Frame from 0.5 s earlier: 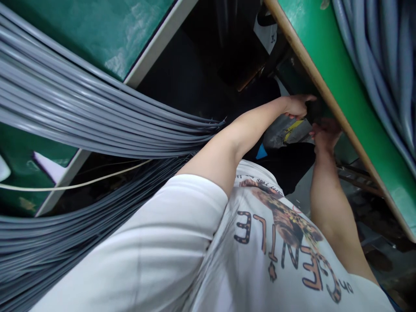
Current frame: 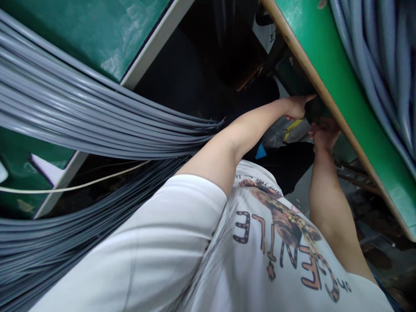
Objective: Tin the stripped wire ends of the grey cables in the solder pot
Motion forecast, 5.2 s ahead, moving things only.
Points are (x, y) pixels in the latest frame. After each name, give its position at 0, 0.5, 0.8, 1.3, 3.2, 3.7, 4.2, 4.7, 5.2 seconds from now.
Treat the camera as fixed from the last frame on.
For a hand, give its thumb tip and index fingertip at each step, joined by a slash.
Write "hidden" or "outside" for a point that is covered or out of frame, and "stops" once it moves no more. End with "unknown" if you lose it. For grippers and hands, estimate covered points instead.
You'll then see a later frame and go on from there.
metal scraper with wooden handle: hidden hidden (310, 148) outside hidden hidden hidden hidden hidden
left hand: (298, 117)/(305, 111) (293, 125)/(313, 111) (252, 127)/(261, 109) (254, 125)/(258, 111) (301, 88)/(299, 85) (302, 89)/(300, 92) outside outside outside

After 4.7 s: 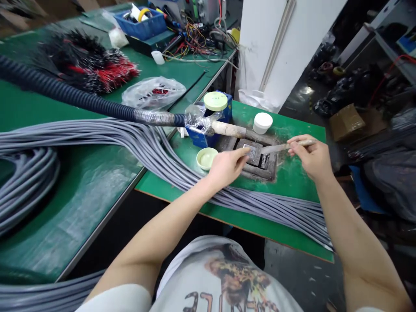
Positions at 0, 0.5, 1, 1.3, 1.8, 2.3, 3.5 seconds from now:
metal scraper with wooden handle: (287, 146) (255, 137) (260, 142) (261, 142) (251, 142) (258, 141) (270, 174)
left hand: (245, 160)/(249, 153) (216, 199)/(221, 191) (216, 200)/(221, 193) (215, 200)/(221, 193) (215, 201)/(220, 194) (215, 201)/(220, 194) (220, 196)/(222, 183)
right hand: (291, 142)/(288, 143) (260, 135)/(260, 136) (269, 141)/(270, 143) (271, 143)/(270, 143) (261, 145)/(260, 145) (267, 144)/(266, 146) (353, 259)/(350, 245)

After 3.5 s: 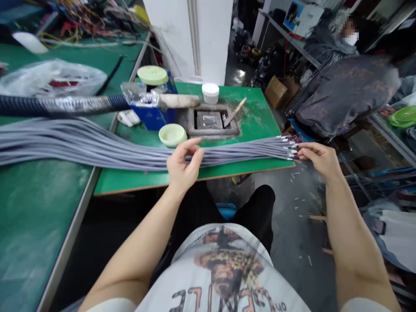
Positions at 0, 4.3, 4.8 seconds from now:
right hand: (303, 150)/(300, 145) (233, 194)/(228, 198) (281, 171)/(275, 170)

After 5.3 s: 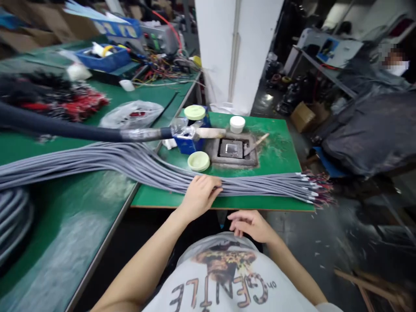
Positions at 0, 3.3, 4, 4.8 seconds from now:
single grey cable with stripped wire ends: hidden (238, 218) (217, 237) (209, 225)
left hand: (220, 189)/(221, 188) (217, 230)/(220, 206) (213, 200)/(220, 199) (200, 197)/(204, 195)
right hand: (238, 221)/(231, 216) (277, 192)/(264, 184) (223, 204)/(224, 216) (212, 207)/(218, 220)

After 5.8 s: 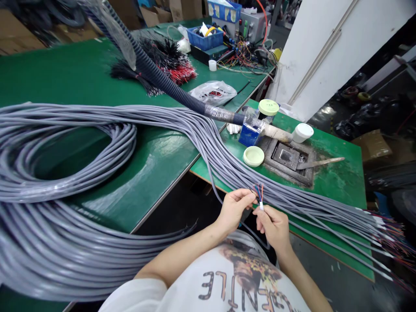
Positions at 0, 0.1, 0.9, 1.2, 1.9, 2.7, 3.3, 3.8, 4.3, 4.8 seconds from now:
single grey cable with stripped wire ends: (255, 235) (255, 236) (251, 229) (249, 227) (258, 232) (269, 228) (270, 226) (279, 227) stops
left hand: (256, 195)/(255, 199) (255, 196)/(255, 199) (255, 199)/(252, 203) (254, 199)/(252, 203) (262, 200)/(259, 201) (249, 191)/(253, 180) (247, 192)/(253, 185) (248, 192)/(253, 186) unknown
right hand: (258, 211)/(257, 225) (259, 210)/(257, 223) (254, 217)/(254, 233) (254, 217)/(255, 234) (266, 203)/(262, 201) (261, 151)/(262, 155) (258, 152)/(260, 154) (294, 153)/(295, 156) (292, 157)/(293, 159) (296, 155)/(296, 158)

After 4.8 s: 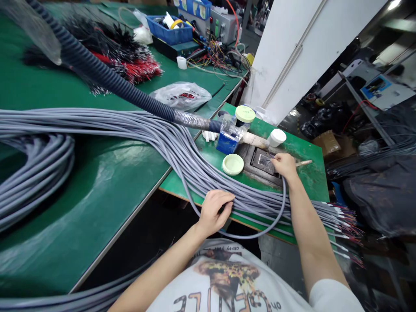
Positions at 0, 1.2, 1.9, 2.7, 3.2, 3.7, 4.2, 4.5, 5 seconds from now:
single grey cable with stripped wire ends: (263, 233) (261, 240) (254, 237) (263, 232) (262, 232) (250, 254) (240, 265) (239, 265) (238, 272)
left hand: (230, 205)/(235, 199) (252, 143)/(256, 134) (223, 193)/(223, 182) unknown
right hand: (272, 160)/(272, 162) (278, 162)/(277, 166) (238, 160)/(239, 163) (271, 160)/(272, 162) (270, 161)/(271, 163) (252, 187)/(252, 193) (254, 202)/(251, 187) (252, 205)/(253, 185) (252, 204)/(249, 204)

